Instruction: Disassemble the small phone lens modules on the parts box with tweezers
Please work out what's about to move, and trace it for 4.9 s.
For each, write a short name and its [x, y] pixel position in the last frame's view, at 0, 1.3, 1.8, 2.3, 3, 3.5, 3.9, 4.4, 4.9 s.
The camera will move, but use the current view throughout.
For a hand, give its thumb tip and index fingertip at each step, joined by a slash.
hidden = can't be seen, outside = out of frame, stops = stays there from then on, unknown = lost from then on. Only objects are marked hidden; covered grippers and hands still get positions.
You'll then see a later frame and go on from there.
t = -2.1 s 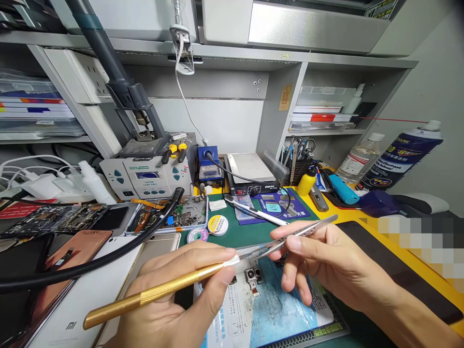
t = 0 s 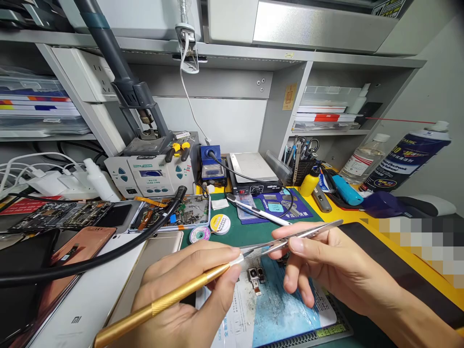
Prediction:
gold-handled craft knife: [181, 293] [186, 285] [188, 283] [184, 282] [189, 283] [174, 279] [167, 277] [174, 276] [172, 265]
silver metal tweezers: [299, 238] [305, 244] [305, 249] [307, 248] [307, 249] [314, 243] [313, 244] [312, 246] [310, 242]
left hand: [228, 266]/[243, 263] [229, 266]/[246, 262] [233, 268]/[247, 264] [228, 268]/[246, 267] [233, 270]/[248, 268] [220, 261]/[235, 264] [219, 259]/[232, 258] [219, 259]/[234, 261] [220, 255]/[229, 254]
right hand: [289, 244]/[274, 235] [283, 256]/[272, 247] [282, 260]/[272, 251] [285, 261]/[274, 252] [283, 260]/[272, 250] [290, 253]/[280, 245] stops

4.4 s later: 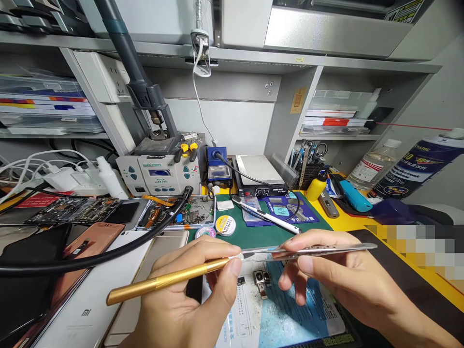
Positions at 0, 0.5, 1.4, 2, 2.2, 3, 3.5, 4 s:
gold-handled craft knife: [184, 275] [182, 264] [197, 247] [207, 243] [198, 236] [203, 247] [214, 248] [195, 258]
silver metal tweezers: [323, 251] [320, 248] [307, 242] [308, 241] [311, 240] [313, 232] [325, 245] [311, 246]
left hand: [228, 260]/[243, 263] [228, 256]/[238, 256] [233, 248]/[237, 251] [237, 248]/[242, 252] [230, 241]/[234, 241] [240, 255]/[238, 249] [254, 267]/[246, 274] [239, 267]/[243, 260]
right hand: [297, 259]/[288, 251] [299, 257]/[288, 248] [295, 241]/[281, 239] [292, 237]/[281, 249] [291, 239]/[284, 252] [295, 233]/[294, 245] [300, 246]/[310, 255] [289, 258]/[290, 260]

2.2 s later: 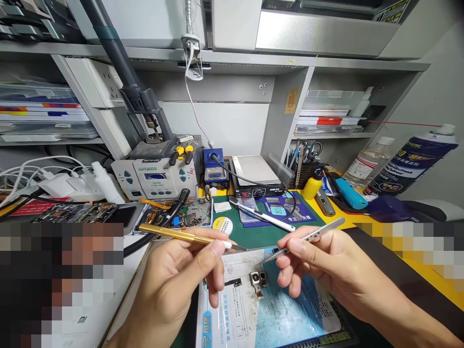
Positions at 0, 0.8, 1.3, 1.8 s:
gold-handled craft knife: [193, 239] [197, 249] [208, 250] [190, 261]
silver metal tweezers: [304, 240] [307, 231] [318, 243] [305, 245]
left hand: [224, 243]/[230, 242] [235, 256]/[234, 251] [249, 268]/[241, 275] [234, 269]/[238, 262]
right hand: [285, 239]/[279, 252] [289, 233]/[288, 244] [293, 246]/[304, 254] [283, 258]/[285, 260]

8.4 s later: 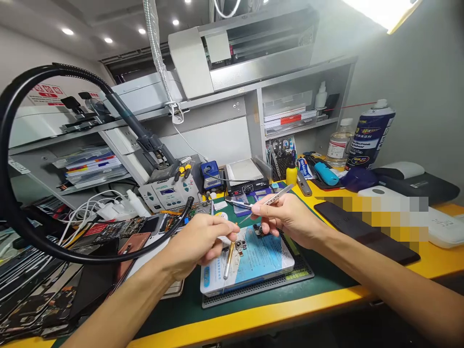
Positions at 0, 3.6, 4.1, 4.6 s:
gold-handled craft knife: [228, 268] [228, 268] [241, 250] [202, 218]

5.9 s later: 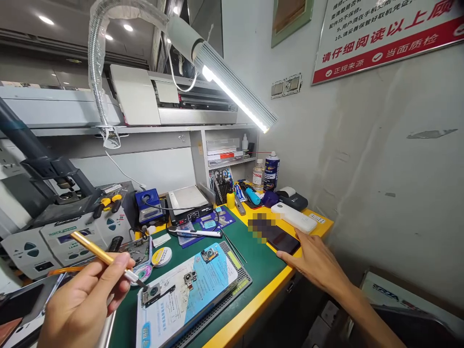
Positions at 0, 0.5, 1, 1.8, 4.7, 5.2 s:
black smartphone: [277, 237] [271, 232] [273, 232] [273, 232] [295, 249] [273, 230]
right hand: [283, 249]/[291, 232] [277, 241]/[280, 234] [271, 232]/[272, 226] [282, 241]/[284, 235] [330, 263]/[333, 268] [319, 255]/[303, 254]

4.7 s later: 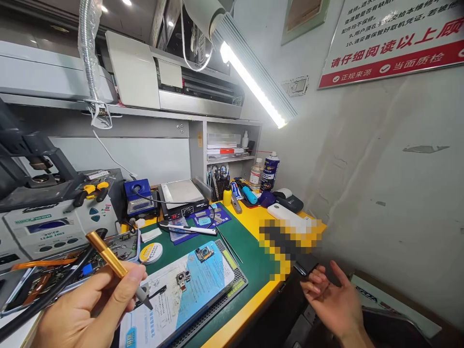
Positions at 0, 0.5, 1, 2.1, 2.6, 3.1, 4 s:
gold-handled craft knife: hidden hidden [123, 269] [104, 257] [99, 254] [105, 259] [115, 259]
silver metal tweezers: [229, 246] [229, 246] [229, 246] [232, 245] [235, 220] [233, 212] [212, 200]
black smartphone: [291, 251] [272, 231] stops
right hand: [323, 266]/[327, 272] [317, 258]/[300, 257] [286, 249]/[288, 255] [226, 239]/[229, 238] [229, 222]/[230, 222] [224, 224]/[227, 224] [200, 204]/[204, 211]

